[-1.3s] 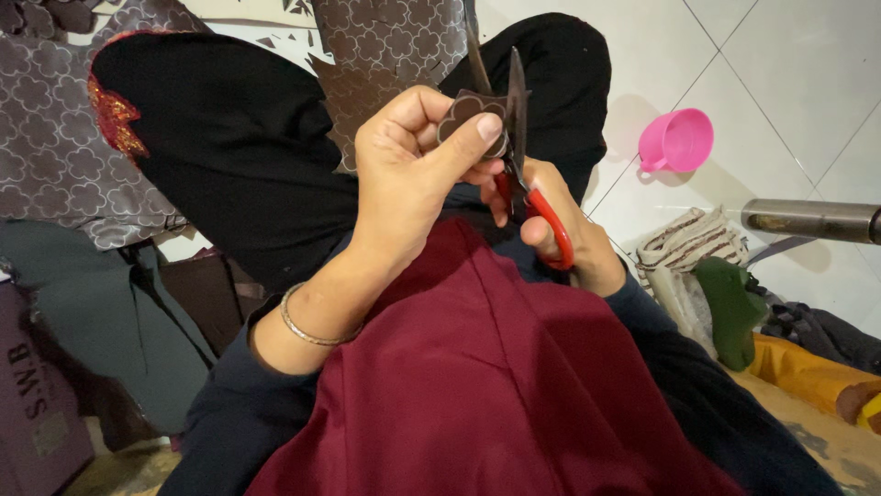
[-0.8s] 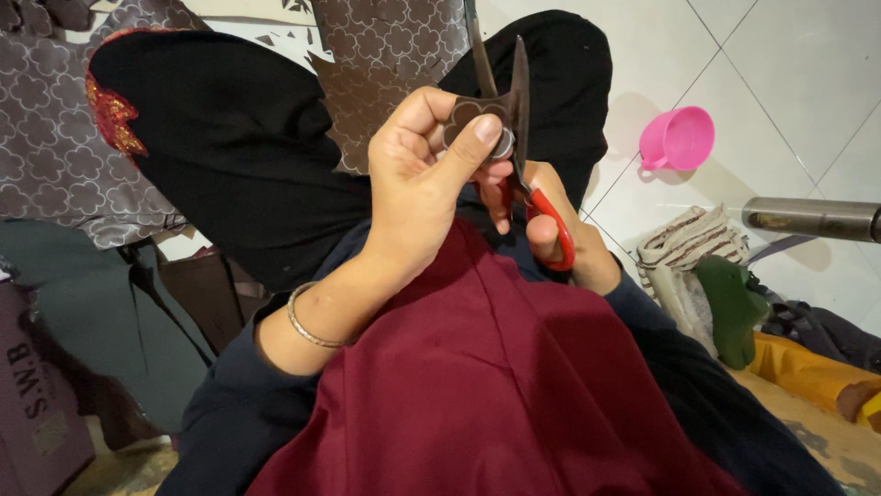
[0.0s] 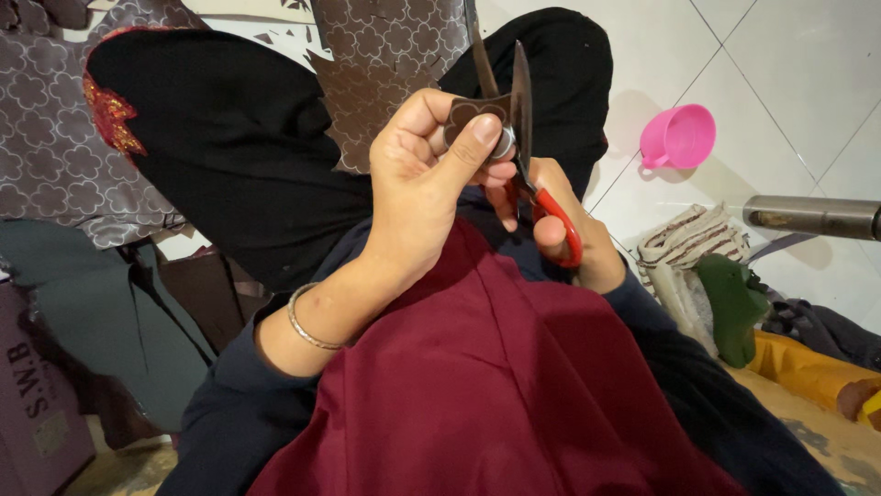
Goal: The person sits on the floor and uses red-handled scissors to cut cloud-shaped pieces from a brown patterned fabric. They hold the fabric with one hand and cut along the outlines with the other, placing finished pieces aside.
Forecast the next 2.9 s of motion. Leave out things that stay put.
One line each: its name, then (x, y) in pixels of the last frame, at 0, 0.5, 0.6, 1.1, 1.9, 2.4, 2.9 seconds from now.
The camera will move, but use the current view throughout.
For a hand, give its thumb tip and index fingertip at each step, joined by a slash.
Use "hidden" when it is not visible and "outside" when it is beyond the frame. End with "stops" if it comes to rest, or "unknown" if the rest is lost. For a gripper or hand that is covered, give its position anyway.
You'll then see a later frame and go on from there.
red-handled scissors: (520, 169) (526, 169) (527, 168) (526, 171) (530, 167) (537, 167) (544, 162)
small brown cloud-shaped fabric piece: (479, 123) (476, 122) (475, 122) (467, 116) (471, 116) (471, 113) (476, 100)
left hand: (486, 121)/(482, 125) (486, 123)/(484, 122) (487, 123)/(485, 123) (484, 114)/(478, 120) (492, 115)/(482, 118) (494, 114)/(481, 118) (499, 104)/(482, 106)
right hand: (569, 236)/(489, 192) (581, 231)/(528, 214) (584, 229)/(532, 212) (581, 231)/(503, 202) (579, 220)/(532, 205) (583, 212)/(541, 205) (591, 208)/(548, 204)

